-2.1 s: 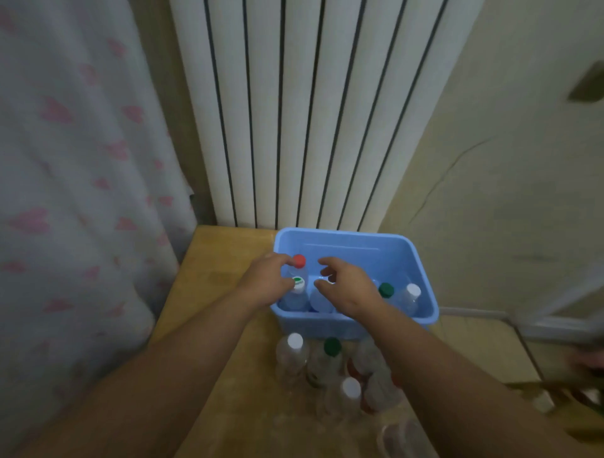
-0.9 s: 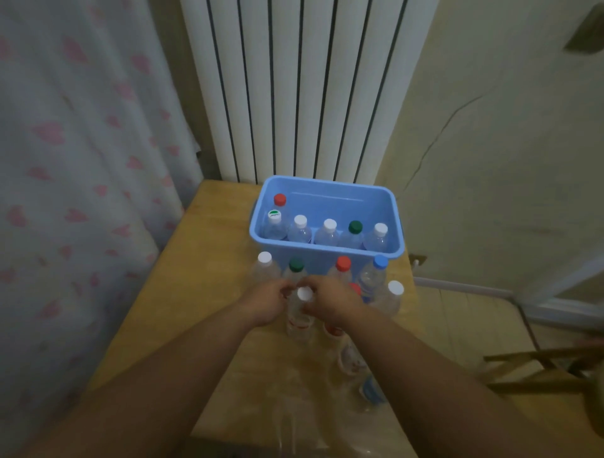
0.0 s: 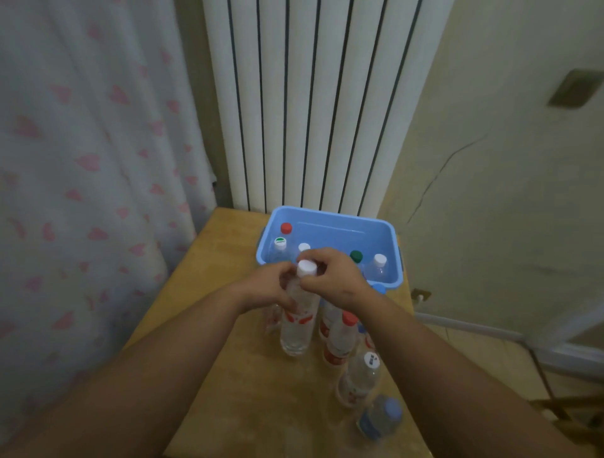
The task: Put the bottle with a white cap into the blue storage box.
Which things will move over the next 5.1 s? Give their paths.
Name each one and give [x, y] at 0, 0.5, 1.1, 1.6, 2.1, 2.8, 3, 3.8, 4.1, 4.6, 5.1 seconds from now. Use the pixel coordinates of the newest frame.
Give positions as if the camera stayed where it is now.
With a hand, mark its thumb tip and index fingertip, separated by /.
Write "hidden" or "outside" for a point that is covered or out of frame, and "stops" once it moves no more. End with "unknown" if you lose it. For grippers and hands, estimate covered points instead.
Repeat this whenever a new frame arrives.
clear bottle with white cap and red label: [299, 312] [301, 232] [311, 201] [311, 222] [308, 239] stops
left hand: [297, 312]/[304, 279] [303, 224]/[304, 200] [316, 201]/[315, 178] [312, 229]/[314, 213] [309, 246]/[300, 236] [304, 241]/[305, 225] [301, 235]/[302, 220] [308, 240]/[309, 222] [331, 268]/[328, 248] [345, 329]/[353, 315] [354, 381]/[370, 354]
right hand: [301, 281]/[296, 262] [292, 187]/[299, 170] [308, 171]/[314, 156] [307, 208]/[305, 200] [303, 230]/[300, 222] [316, 234]/[311, 220] [316, 228]/[310, 215] [322, 243]/[326, 221] [343, 268]/[347, 238] [370, 329]/[370, 308] [366, 373]/[354, 353]

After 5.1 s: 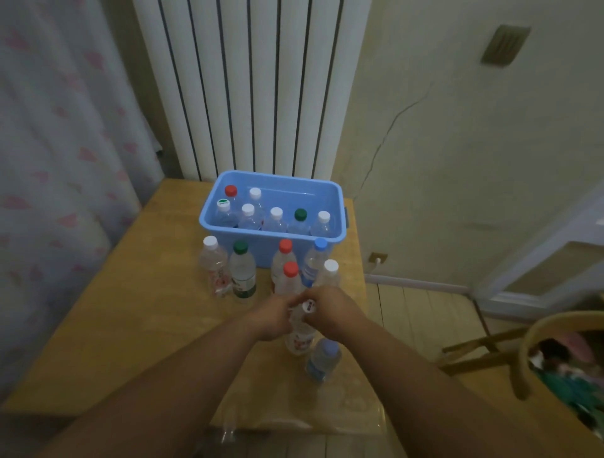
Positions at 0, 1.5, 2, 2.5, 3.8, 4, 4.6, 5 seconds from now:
clear bottle with printed white cap: [302, 330] [268, 159] [282, 163] [280, 193] [276, 206] stops
left hand: [294, 326]/[310, 301] [271, 155]/[277, 122] [285, 158]/[288, 134] [283, 192]/[283, 183] [272, 197]/[275, 188] [269, 190]/[270, 181] [236, 190]/[239, 183] [206, 215]/[217, 216]
right hand: [302, 316]/[292, 300] [265, 118]/[269, 112] [281, 129]/[284, 124] [278, 175]/[279, 173] [274, 185]/[279, 182] [272, 184]/[276, 180] [234, 190]/[239, 187] [209, 213]/[211, 212]

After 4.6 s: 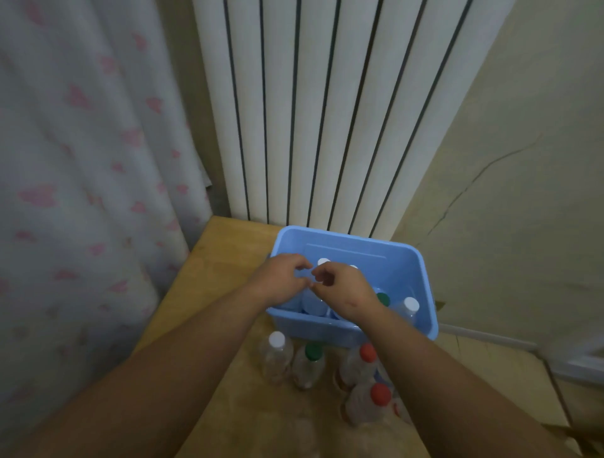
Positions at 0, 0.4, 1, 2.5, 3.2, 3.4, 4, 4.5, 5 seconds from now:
clear bottle with white cap and pink label: [276, 357] [276, 357] [276, 361] [348, 269] [397, 243] [397, 250] [382, 271] [377, 286] [376, 283]
left hand: [310, 276]/[311, 263] [273, 306]/[284, 304] [272, 369]/[280, 336] [356, 266]/[362, 226] [413, 246]/[407, 209] [411, 255]/[405, 220] [388, 284]/[389, 260] [373, 293]/[373, 280] [369, 292]/[368, 279]
right hand: [310, 281]/[313, 272] [280, 313]/[280, 307] [277, 348]/[269, 331] [357, 218]/[360, 210] [412, 208]/[414, 197] [408, 221]/[412, 208] [385, 259]/[388, 245] [377, 282]/[378, 274] [384, 285]/[380, 264]

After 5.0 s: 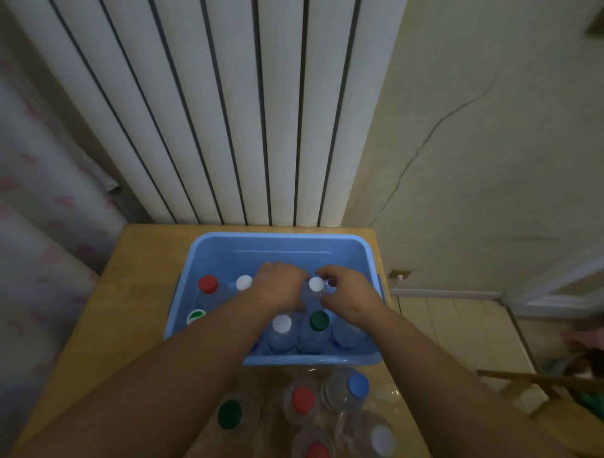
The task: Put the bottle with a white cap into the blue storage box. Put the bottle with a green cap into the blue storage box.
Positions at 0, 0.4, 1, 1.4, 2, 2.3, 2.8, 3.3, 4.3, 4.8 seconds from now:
clear bottle with green cap and green label: [236, 417] [236, 417] [236, 417] [236, 417] [239, 417] [238, 420] [226, 434] [225, 384] [361, 254] [355, 279]
left hand: [307, 306]/[307, 289] [303, 295]/[308, 265] [266, 306]/[268, 276] [229, 339]/[236, 313] [206, 456]/[234, 404] [206, 448]/[232, 401] outside/[237, 403] [231, 379]/[231, 347] [388, 250]/[371, 213] [364, 284]/[361, 264]
right hand: [323, 298]/[317, 269] [315, 281]/[316, 262] [276, 310]/[286, 267] [242, 347]/[254, 295] [218, 439]/[210, 403] [219, 442]/[213, 418] [196, 443]/[193, 412] [216, 327]/[205, 305] [358, 214]/[365, 183] [354, 257]/[357, 236]

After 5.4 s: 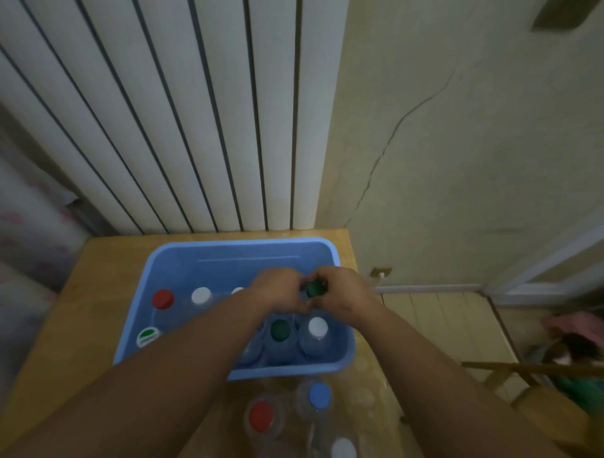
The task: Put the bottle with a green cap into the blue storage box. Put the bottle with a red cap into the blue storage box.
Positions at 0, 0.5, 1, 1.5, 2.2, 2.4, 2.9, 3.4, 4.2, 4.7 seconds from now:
clear bottle with red cap and red label: outside outside outside outside outside outside outside [223, 455] [106, 344] [123, 250]
left hand: [314, 313]/[305, 296] [300, 305]/[307, 280] [272, 290]/[276, 270] [232, 355]/[238, 326] [233, 457]/[246, 428] outside/[252, 445] outside/[237, 456] outside [77, 379]/[66, 296] [117, 257]/[104, 203]
right hand: [307, 302]/[306, 282] [310, 284]/[306, 270] [284, 284]/[289, 266] [241, 358]/[257, 314] outside/[263, 427] outside outside outside/[158, 445] outside [53, 203]/[62, 152]

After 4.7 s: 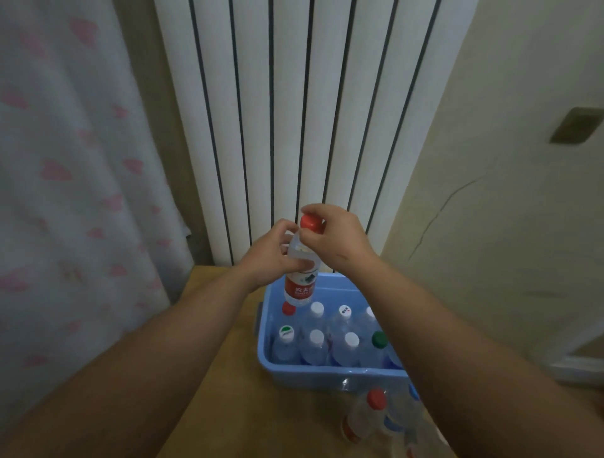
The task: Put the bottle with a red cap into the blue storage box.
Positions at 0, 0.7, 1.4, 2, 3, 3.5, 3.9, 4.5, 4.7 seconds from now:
clear bottle with red cap and red label: [303, 263] [288, 282] [289, 293] stops
clear bottle with red cap and red label: [364, 415] [364, 415] [364, 415] [364, 415] [364, 415] [366, 416] [360, 412] [365, 385] [357, 351]
left hand: [313, 263]/[303, 232] [297, 288]/[290, 264] [291, 301]/[289, 276] [281, 283]/[283, 265] [343, 354]/[344, 325] [356, 403]/[359, 379] [361, 418]/[363, 393] [390, 390]/[381, 361] [392, 370]/[373, 321]
right hand: [303, 228]/[304, 203] [288, 264]/[285, 253] [292, 284]/[291, 271] [303, 280]/[304, 261] [375, 362]/[379, 319] [382, 404]/[367, 382] [377, 406]/[371, 396] [377, 366]/[374, 347] [371, 333]/[366, 302]

